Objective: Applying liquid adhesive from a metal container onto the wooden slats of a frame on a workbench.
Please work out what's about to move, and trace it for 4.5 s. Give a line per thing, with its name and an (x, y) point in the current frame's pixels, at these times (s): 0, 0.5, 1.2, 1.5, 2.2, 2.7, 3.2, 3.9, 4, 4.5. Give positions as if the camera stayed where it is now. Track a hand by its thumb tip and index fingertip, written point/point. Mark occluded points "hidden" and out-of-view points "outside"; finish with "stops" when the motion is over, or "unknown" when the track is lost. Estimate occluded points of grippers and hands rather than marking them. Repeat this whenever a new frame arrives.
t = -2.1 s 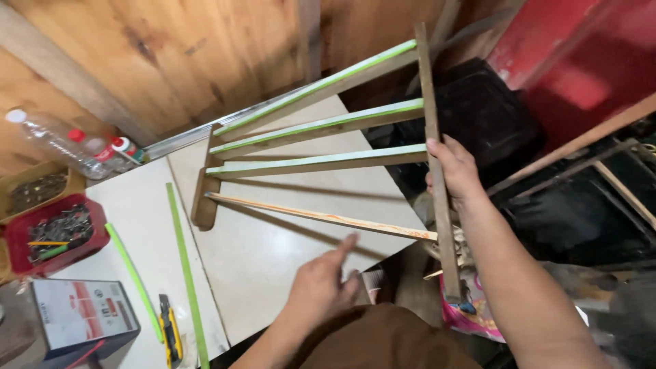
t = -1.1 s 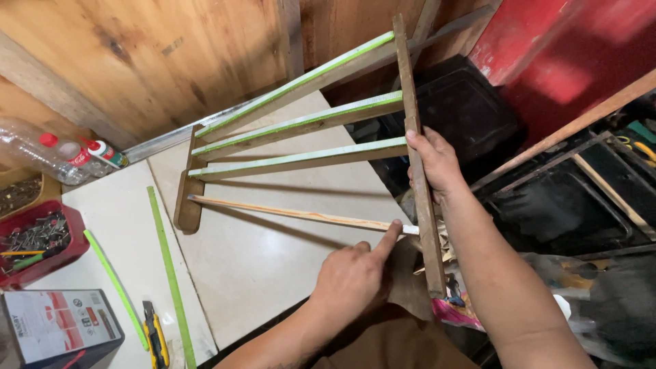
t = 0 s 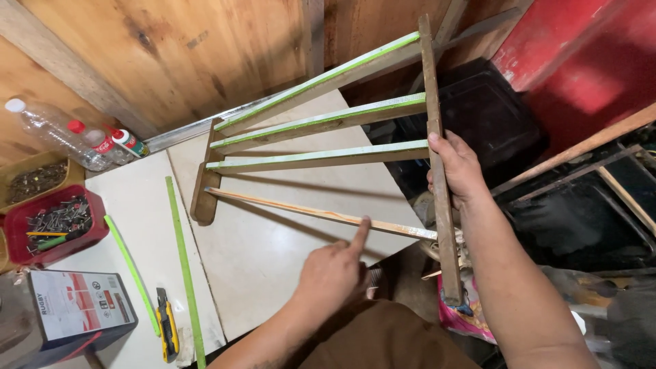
left hand: (361, 268)/(367, 218) (371, 277)/(367, 222) (339, 262)/(335, 215) (328, 260)/(320, 213) (334, 260)/(329, 213) (315, 252)/(309, 208) (280, 238)/(271, 199) (290, 242)/(285, 201) (301, 247)/(297, 205) (319, 253)/(317, 208)
right hand: (431, 134)/(442, 129) (431, 135)/(442, 130) (432, 135)/(445, 134) (433, 136)/(446, 136) (433, 137)/(434, 136) (432, 139)/(434, 141) (436, 141)/(438, 140) (437, 143)/(437, 141) (438, 144)/(438, 142) (437, 145)/(437, 147)

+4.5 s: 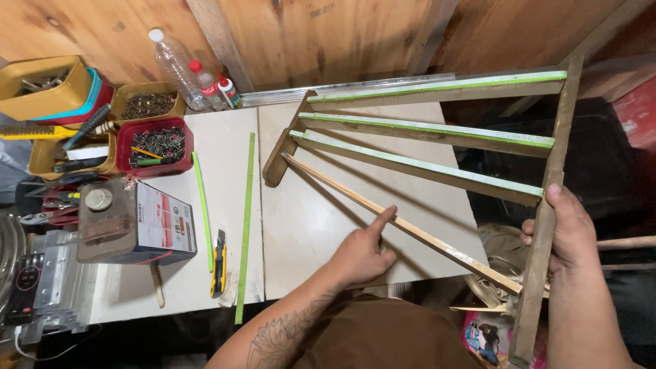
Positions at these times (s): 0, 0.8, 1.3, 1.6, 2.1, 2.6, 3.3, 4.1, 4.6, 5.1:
left hand: (387, 254)/(395, 209) (354, 235)/(361, 196) (327, 212)/(331, 177) (340, 220)/(349, 185) (350, 230)/(358, 193) (353, 230)/(362, 194) (316, 208)/(328, 173) (320, 202)/(335, 179) (317, 216)/(322, 173) (320, 213)/(332, 174)
right hand: (551, 185)/(545, 186) (550, 187)/(547, 185) (555, 186)/(549, 189) (555, 185)/(550, 189) (555, 188)/(550, 198) (553, 191)/(546, 202) (552, 193)/(545, 202) (551, 198)/(544, 200) (552, 199)/(550, 207) (552, 201)/(550, 211)

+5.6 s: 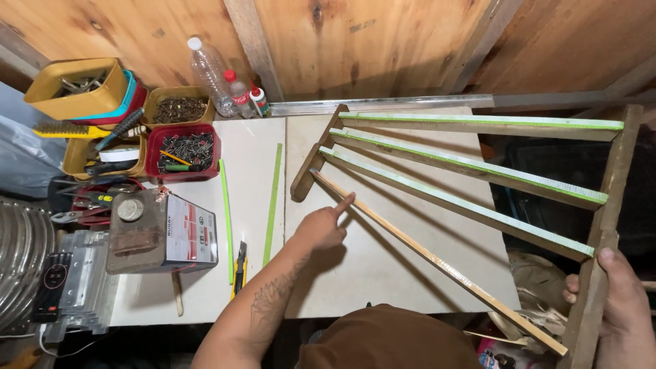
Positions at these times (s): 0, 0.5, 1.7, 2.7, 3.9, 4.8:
left hand: (338, 229)/(352, 191) (327, 220)/(341, 182) (315, 201)/(315, 165) (319, 199)/(312, 168) (316, 209)/(320, 171) (351, 240)/(359, 202)

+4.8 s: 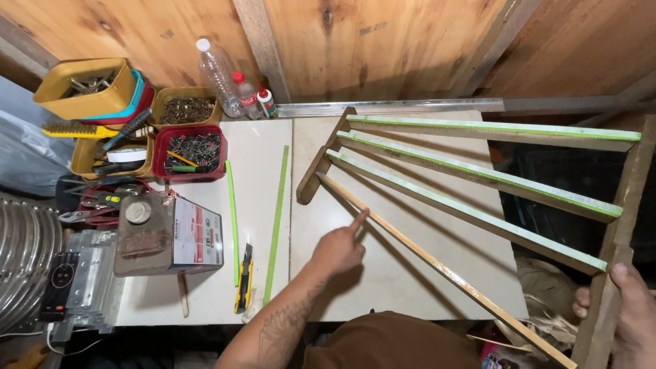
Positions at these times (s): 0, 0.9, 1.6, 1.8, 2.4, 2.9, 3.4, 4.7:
left hand: (358, 247)/(366, 208) (361, 242)/(366, 205) (376, 247)/(391, 227) (395, 272)/(412, 242) (481, 350)/(494, 303) outside/(573, 353) (359, 246)/(341, 204) (365, 240)/(349, 198)
right hand: (615, 261)/(606, 273) (610, 262)/(601, 259) (608, 261)/(599, 253) (608, 260)/(599, 252) (607, 253)/(611, 246) (610, 252)/(610, 240) (620, 243)/(606, 241) (629, 239)/(612, 250)

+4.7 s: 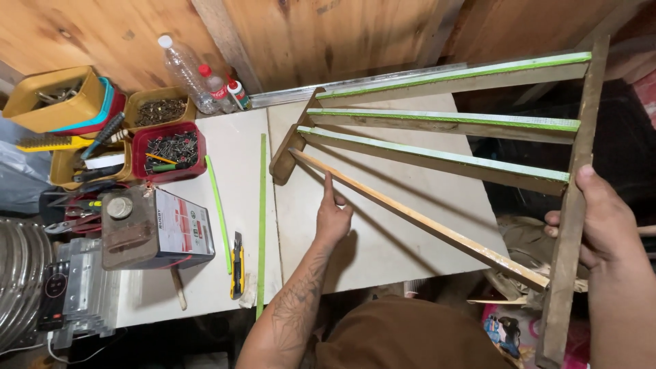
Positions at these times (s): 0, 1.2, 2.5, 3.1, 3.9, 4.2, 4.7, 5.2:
left hand: (346, 208)/(326, 171) (459, 282)/(485, 248) (428, 264)/(451, 238) (383, 234)/(374, 184) (365, 221)/(370, 187) (343, 201)/(333, 165) (352, 208)/(347, 171) (352, 213)/(347, 183)
right hand: (584, 164)/(573, 180) (578, 168)/(562, 188) (577, 172)/(556, 186) (578, 172)/(561, 183) (573, 172)/(561, 181) (573, 173)/(562, 183) stops

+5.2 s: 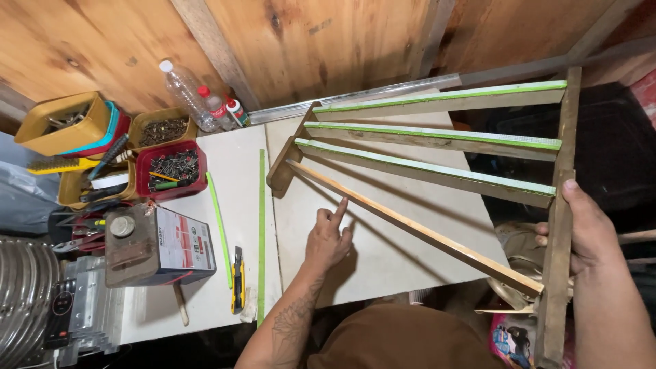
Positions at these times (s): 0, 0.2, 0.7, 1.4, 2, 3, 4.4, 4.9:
wooden slatted frame: (420, 169) (421, 168) (420, 168) (424, 171) (401, 169) (382, 168) stops
left hand: (350, 225)/(344, 196) (336, 220)/(328, 191) (324, 208)/(303, 176) (316, 232)/(304, 211) (310, 260)/(299, 242) (305, 279)/(291, 254) (357, 216)/(352, 189) (366, 218)/(358, 192)
right hand: (567, 180)/(557, 194) (567, 178)/(560, 190) (570, 176)/(560, 196) (570, 182)/(561, 193) (510, 182)/(512, 179) (540, 283)/(537, 289) unknown

